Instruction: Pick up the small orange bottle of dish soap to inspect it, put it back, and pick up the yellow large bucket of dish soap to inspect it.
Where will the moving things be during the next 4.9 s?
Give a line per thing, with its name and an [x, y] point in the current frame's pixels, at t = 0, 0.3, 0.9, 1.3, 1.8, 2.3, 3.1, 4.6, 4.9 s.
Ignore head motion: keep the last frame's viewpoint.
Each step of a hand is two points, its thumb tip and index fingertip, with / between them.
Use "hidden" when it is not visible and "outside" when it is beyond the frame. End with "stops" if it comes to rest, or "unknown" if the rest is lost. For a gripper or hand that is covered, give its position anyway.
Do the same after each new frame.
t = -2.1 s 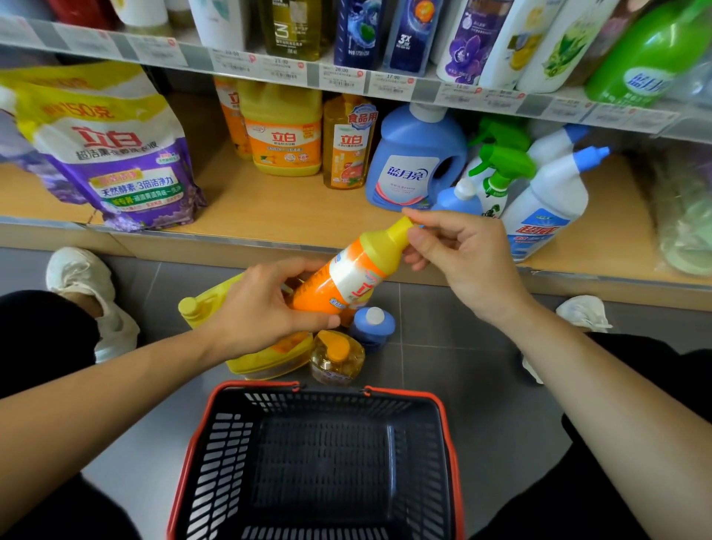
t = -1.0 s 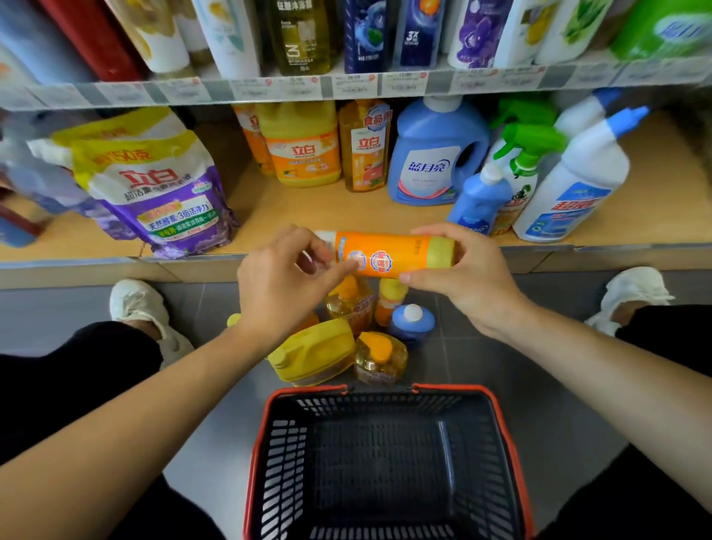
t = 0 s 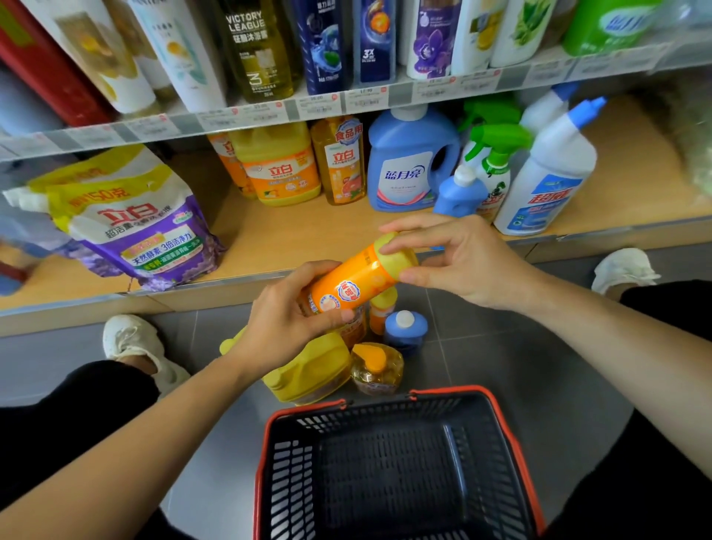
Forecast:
small orange dish soap bottle: [354, 281] [361, 282] [347, 276] [308, 261] [312, 264] [315, 287] [316, 293] stops
large yellow dish soap jug: [278, 163] [278, 163] [278, 163] [278, 163] [278, 163] [278, 163] [277, 161] [303, 201] [320, 215]
left hand: [353, 313]/[339, 266] [358, 318]/[342, 269] [349, 305]/[339, 267] [309, 267]/[314, 260] [254, 318]/[256, 318] [272, 321]/[264, 315] [266, 201]/[247, 182] [266, 175]/[261, 160] [291, 183]/[290, 181]
right hand: [399, 275]/[382, 247] [404, 245]/[389, 227] [393, 266]/[394, 236] [358, 333]/[351, 283] [317, 270]/[316, 235] [307, 292]/[302, 267] [280, 194]/[285, 145] [318, 177]/[318, 162] [330, 181]/[329, 169]

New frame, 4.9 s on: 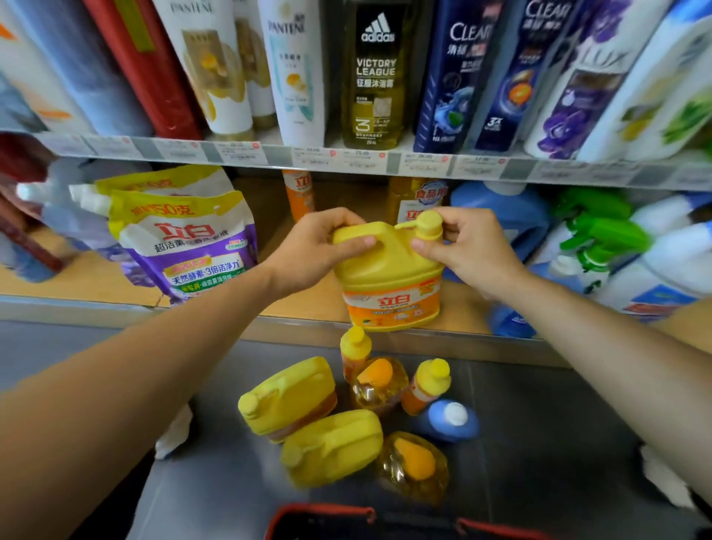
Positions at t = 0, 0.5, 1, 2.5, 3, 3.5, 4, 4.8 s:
large yellow dish soap jug: [389, 276] [462, 349] [531, 453] [499, 456] [495, 448] [482, 410] [488, 340] [514, 400]
left hand: [371, 238]/[368, 235] [451, 285]/[412, 278] [439, 373]/[421, 371] [500, 425]/[454, 389] [473, 389]/[437, 374] [431, 346]/[404, 341] [368, 272]/[379, 285] [471, 444]/[458, 321]
right hand: [412, 243]/[412, 230] [513, 283]/[517, 240] [544, 386]/[533, 320] [492, 396]/[492, 388] [509, 386]/[501, 331] [523, 389]/[500, 300] [547, 399]/[539, 313] [504, 442]/[503, 315]

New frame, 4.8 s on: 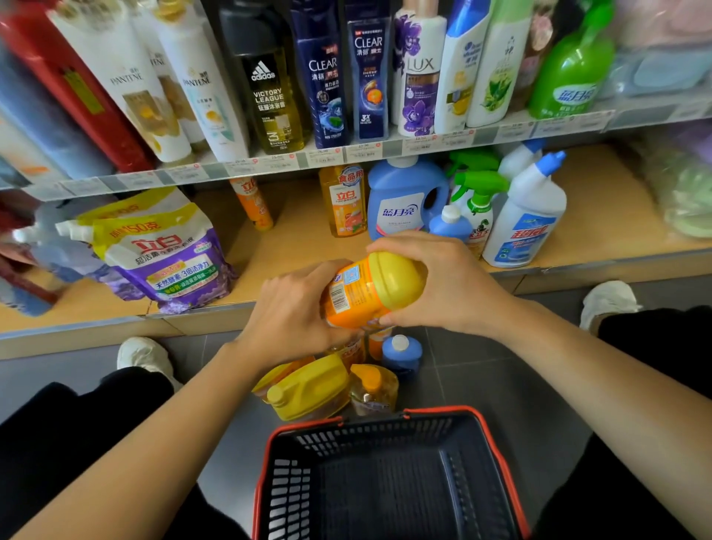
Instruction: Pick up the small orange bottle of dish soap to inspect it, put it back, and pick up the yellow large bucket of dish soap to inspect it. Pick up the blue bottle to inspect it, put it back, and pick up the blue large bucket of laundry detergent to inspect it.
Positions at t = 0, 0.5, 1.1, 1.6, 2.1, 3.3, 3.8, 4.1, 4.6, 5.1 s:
large yellow dish soap jug: [367, 289] [375, 245] [377, 252] [345, 254] [377, 231] [465, 350] [458, 350] stops
small blue bottle with white cap: [449, 225] [449, 225] [449, 225] [449, 225] [449, 225] [449, 225] [438, 242] [432, 247] [374, 270] [373, 292]
left hand: [367, 332]/[352, 260] [367, 303]/[330, 243] [368, 299]/[331, 242] [337, 271]/[318, 242] [348, 242]/[352, 237] [359, 330]/[354, 314] [357, 319]/[354, 310] [356, 290]/[358, 288] [382, 304]/[367, 276] [367, 326]/[366, 300]
right hand: [380, 322]/[367, 246] [394, 272]/[377, 239] [410, 249]/[405, 211] [399, 287]/[404, 267] [427, 289]/[424, 293] [435, 331]/[439, 320] [436, 217]/[446, 211] [434, 225]/[450, 216] [399, 217]/[406, 229] [412, 257]/[402, 246]

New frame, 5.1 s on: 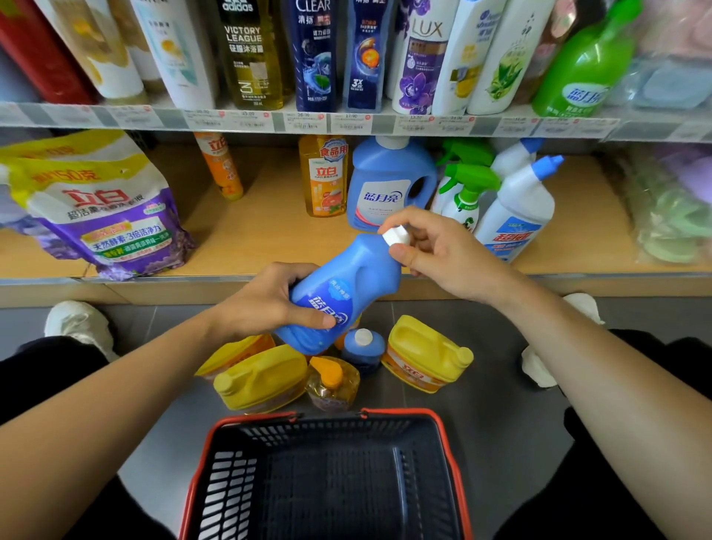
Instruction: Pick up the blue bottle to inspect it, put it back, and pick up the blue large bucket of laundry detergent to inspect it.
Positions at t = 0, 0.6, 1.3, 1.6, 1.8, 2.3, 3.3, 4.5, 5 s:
small blue bottle with white cap: [339, 292] [362, 283] [373, 304] [375, 302] [376, 302] [378, 306] [364, 276] [345, 321] [351, 300]
left hand: [332, 320]/[334, 291] [344, 320]/[338, 275] [352, 326]/[358, 310] [352, 337]/[351, 296] [351, 338]/[351, 295] [357, 334]/[360, 295] [331, 253]/[330, 217] [302, 236]/[323, 230] [309, 258]/[323, 242]
right hand: [391, 250]/[381, 236] [387, 235]/[402, 250] [394, 226]/[397, 242] [397, 222]/[384, 238] [402, 219]/[386, 236] [394, 226]/[396, 243] [353, 299]/[355, 253] [362, 305]/[349, 273] [363, 286]/[357, 258]

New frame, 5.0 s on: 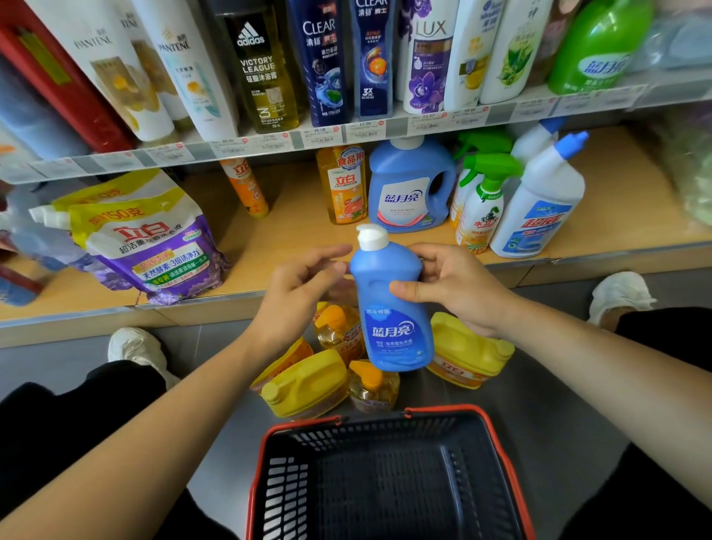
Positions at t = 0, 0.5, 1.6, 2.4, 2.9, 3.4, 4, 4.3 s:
small blue bottle with white cap: [390, 301] [385, 236] [375, 271] [392, 247] [414, 306] [427, 366] [419, 372] [419, 372]
left hand: [339, 266]/[351, 249] [362, 288]/[349, 264] [336, 268]/[332, 248] [373, 325]/[370, 296] [395, 316]/[382, 283] [427, 377]/[434, 341] [396, 314]/[401, 299] [384, 302]/[366, 289]
right hand: [395, 287]/[386, 261] [424, 224]/[418, 223] [367, 297]/[369, 246] [388, 254]/[403, 198] [456, 336]/[452, 311] [471, 352]/[460, 322] [464, 341]/[457, 320] [434, 267]/[440, 240]

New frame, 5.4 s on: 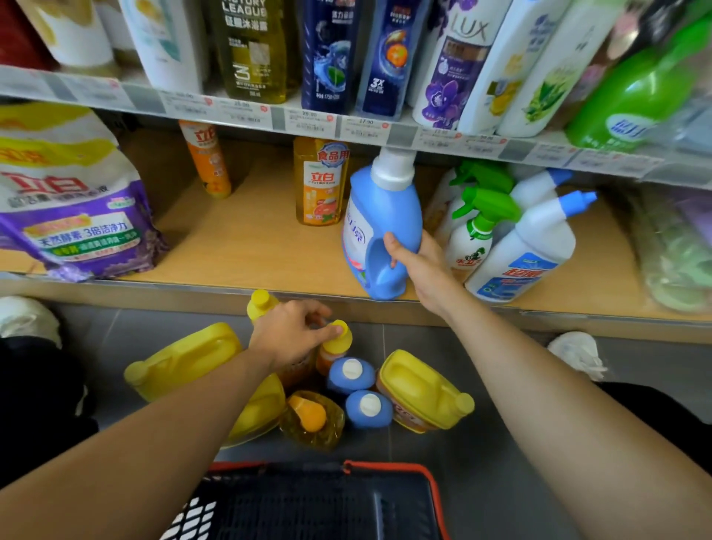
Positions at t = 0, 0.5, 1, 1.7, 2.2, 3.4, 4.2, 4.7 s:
large blue laundry detergent jug: [382, 226] [383, 264] [391, 375] [393, 367] [394, 370] [430, 339] [361, 333] [354, 276]
left hand: [340, 324]/[327, 315] [321, 238]/[295, 206] [357, 288]/[350, 223] [356, 233]/[331, 222] [376, 244]/[343, 161] [350, 269]/[329, 245] [368, 303]/[371, 311] [287, 229]/[321, 247]
right hand: [382, 235]/[391, 238] [381, 266]/[418, 264] [405, 339]/[433, 334] [373, 350]/[438, 361] [407, 333]/[450, 344] [441, 294]/[463, 326] [413, 306]/[404, 297] [398, 317]/[363, 302]

